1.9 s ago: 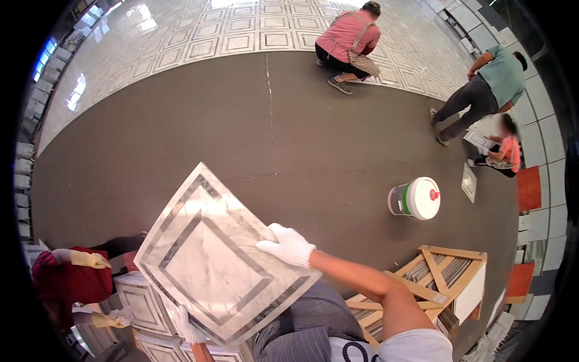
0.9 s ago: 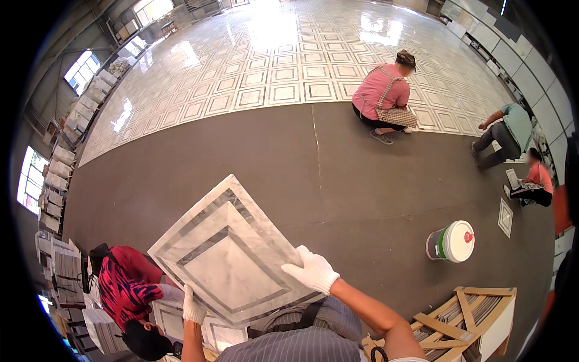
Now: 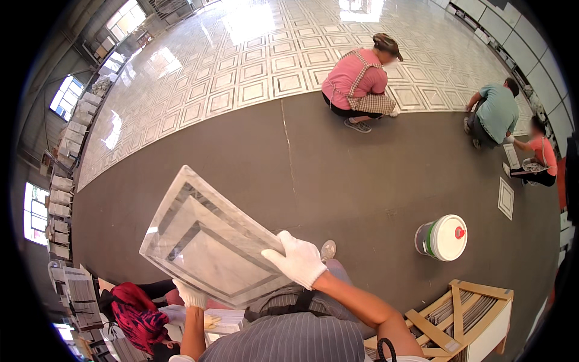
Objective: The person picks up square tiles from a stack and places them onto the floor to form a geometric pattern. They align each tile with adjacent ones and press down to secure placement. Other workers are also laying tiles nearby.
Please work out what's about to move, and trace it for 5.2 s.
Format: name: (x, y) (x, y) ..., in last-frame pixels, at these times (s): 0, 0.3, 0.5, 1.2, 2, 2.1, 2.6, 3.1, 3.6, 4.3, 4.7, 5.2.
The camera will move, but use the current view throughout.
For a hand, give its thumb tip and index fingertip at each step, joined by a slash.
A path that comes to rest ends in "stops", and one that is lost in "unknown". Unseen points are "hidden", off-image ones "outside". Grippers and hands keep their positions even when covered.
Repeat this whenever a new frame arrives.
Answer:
white marble tile with gray square borders: (214, 255) (225, 240) (227, 237) (234, 223) (237, 214) (238, 213) (242, 211) (257, 184) (269, 142) (304, 124) (329, 118) (355, 114)
left hand: (176, 272)/(186, 262) (196, 255)/(203, 247) (200, 252)/(207, 244) (224, 244)/(217, 236) (200, 235)/(208, 227) (201, 235)/(208, 227) (201, 230)/(209, 221) (207, 209)/(212, 205) (219, 162)/(225, 160) (251, 132)/(257, 135) (270, 131)/(275, 133) (291, 126)/(296, 128)
right hand: (268, 250)/(282, 241) (292, 223)/(306, 217) (299, 220)/(313, 214) (313, 207)/(328, 200) (322, 203)/(336, 197) (322, 204)/(335, 198) (324, 197)/(336, 192) (328, 172)/(338, 168) (330, 136)/(341, 135) (360, 120)/(368, 126) (389, 114)/(394, 120) (420, 117)/(423, 123)

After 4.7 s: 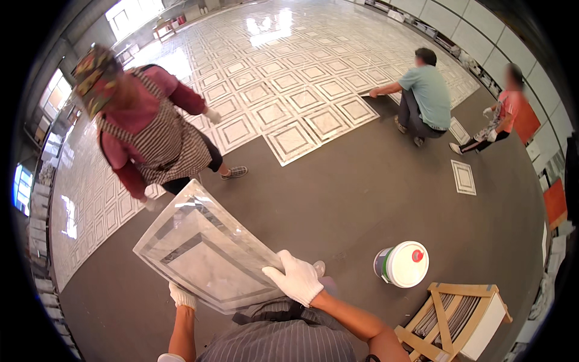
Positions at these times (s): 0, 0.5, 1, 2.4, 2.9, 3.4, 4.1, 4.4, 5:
white marble tile with gray square borders: (213, 262) (236, 252) (250, 251) (248, 252) (238, 242) (213, 189) (199, 159) (191, 140) (200, 119)
left hand: (172, 275)/(178, 270) (185, 270)/(193, 263) (191, 264)/(197, 258) (190, 270)/(196, 264) (181, 267)/(188, 262) (168, 218)/(178, 216) (162, 196)/(172, 194) (159, 184)/(166, 183) (158, 155)/(166, 159)
right hand: (266, 268)/(280, 262) (312, 257)/(322, 250) (330, 257)/(339, 249) (329, 253)/(338, 243) (310, 233)/(320, 226) (264, 169)/(276, 168) (236, 128)/(248, 129) (230, 104)/(240, 105) (236, 88)/(243, 92)

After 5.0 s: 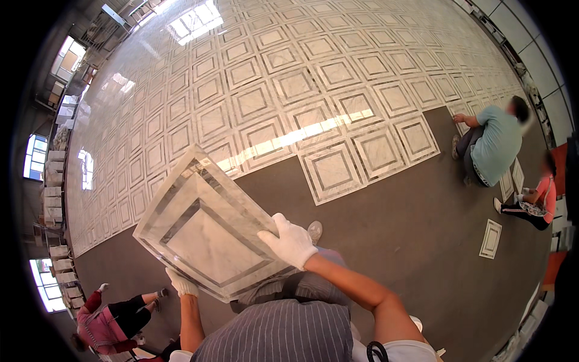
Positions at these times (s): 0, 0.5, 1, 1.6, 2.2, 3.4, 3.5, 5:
white marble tile with gray square borders: (210, 238) (206, 195) (225, 196) (244, 218) (252, 215) (272, 199) (273, 198) (281, 189)
left hand: (167, 266)/(177, 257) (156, 207)/(169, 206) (182, 174)/(190, 181) (204, 180)/(207, 190) (224, 175)/(224, 182) (264, 169)/(258, 172) (265, 168)/(259, 171) (277, 165)/(274, 164)
right hand: (262, 233)/(276, 224) (241, 195)/(257, 196) (261, 209)/(273, 219) (281, 245)/(285, 255) (282, 248)/(283, 256) (283, 226)/(281, 234) (283, 225)/(281, 233) (288, 212)/(288, 223)

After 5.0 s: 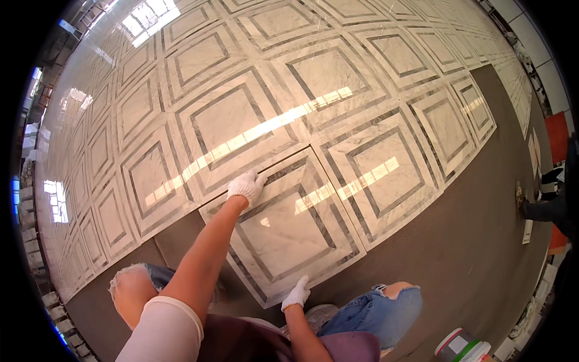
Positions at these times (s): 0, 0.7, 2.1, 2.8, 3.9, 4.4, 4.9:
left hand: (263, 176)/(256, 175) (231, 247)/(222, 248) (235, 243)/(228, 244) (241, 243)/(226, 246) (235, 239)/(221, 242) (231, 227)/(216, 230) (230, 228)/(221, 230)
right hand: (307, 272)/(307, 285) (305, 272)/(301, 285) (306, 264)/(302, 277) (352, 244)/(362, 255) (351, 244)/(368, 246) (323, 216)/(331, 200) (319, 212)/(331, 197)

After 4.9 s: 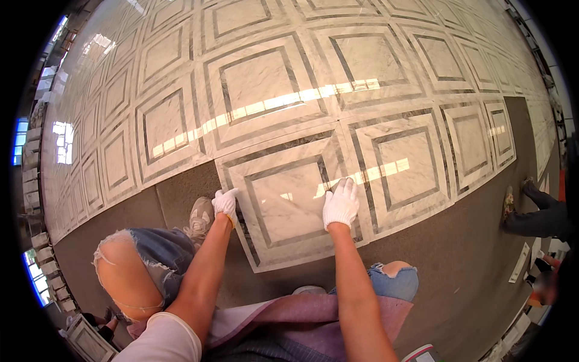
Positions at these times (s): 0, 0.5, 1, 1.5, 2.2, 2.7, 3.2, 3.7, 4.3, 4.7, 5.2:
left hand: (236, 189)/(225, 191) (245, 193)/(224, 192) (260, 190)/(241, 172) (294, 184)/(286, 155) (284, 180)/(287, 149) (253, 186)/(235, 179) (237, 188)/(227, 192) (235, 187)/(230, 192) (241, 191)/(225, 190) stops
right hand: (330, 192)/(345, 179) (331, 191)/(348, 177) (324, 184)/(341, 163) (320, 185)/(343, 158) (322, 186)/(343, 158) (340, 228)/(365, 234) (333, 235)/(345, 253) (330, 237)/(345, 254) (323, 234)/(334, 260) stops

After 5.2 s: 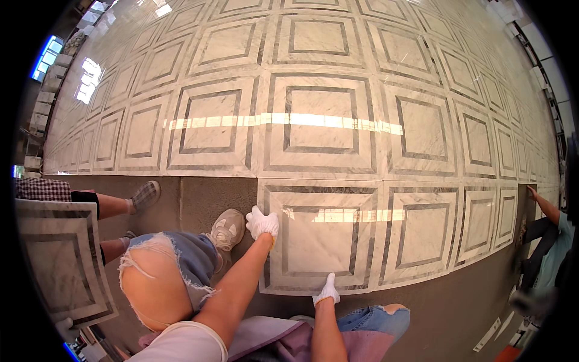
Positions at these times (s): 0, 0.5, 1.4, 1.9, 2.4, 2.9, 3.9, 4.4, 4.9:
left hand: (273, 215)/(256, 208) (293, 208)/(256, 200) (292, 213)/(255, 203) (284, 185)/(260, 172) (267, 229)/(257, 214) (265, 209)/(255, 209) (262, 199)/(259, 203) stops
right hand: (331, 272)/(330, 295) (340, 242)/(376, 236) (343, 242)/(382, 226) (342, 232)/(374, 216) (347, 232)/(374, 214) (337, 284)/(334, 291) (335, 280)/(333, 286) (330, 286)/(334, 289) (331, 287)/(332, 290)

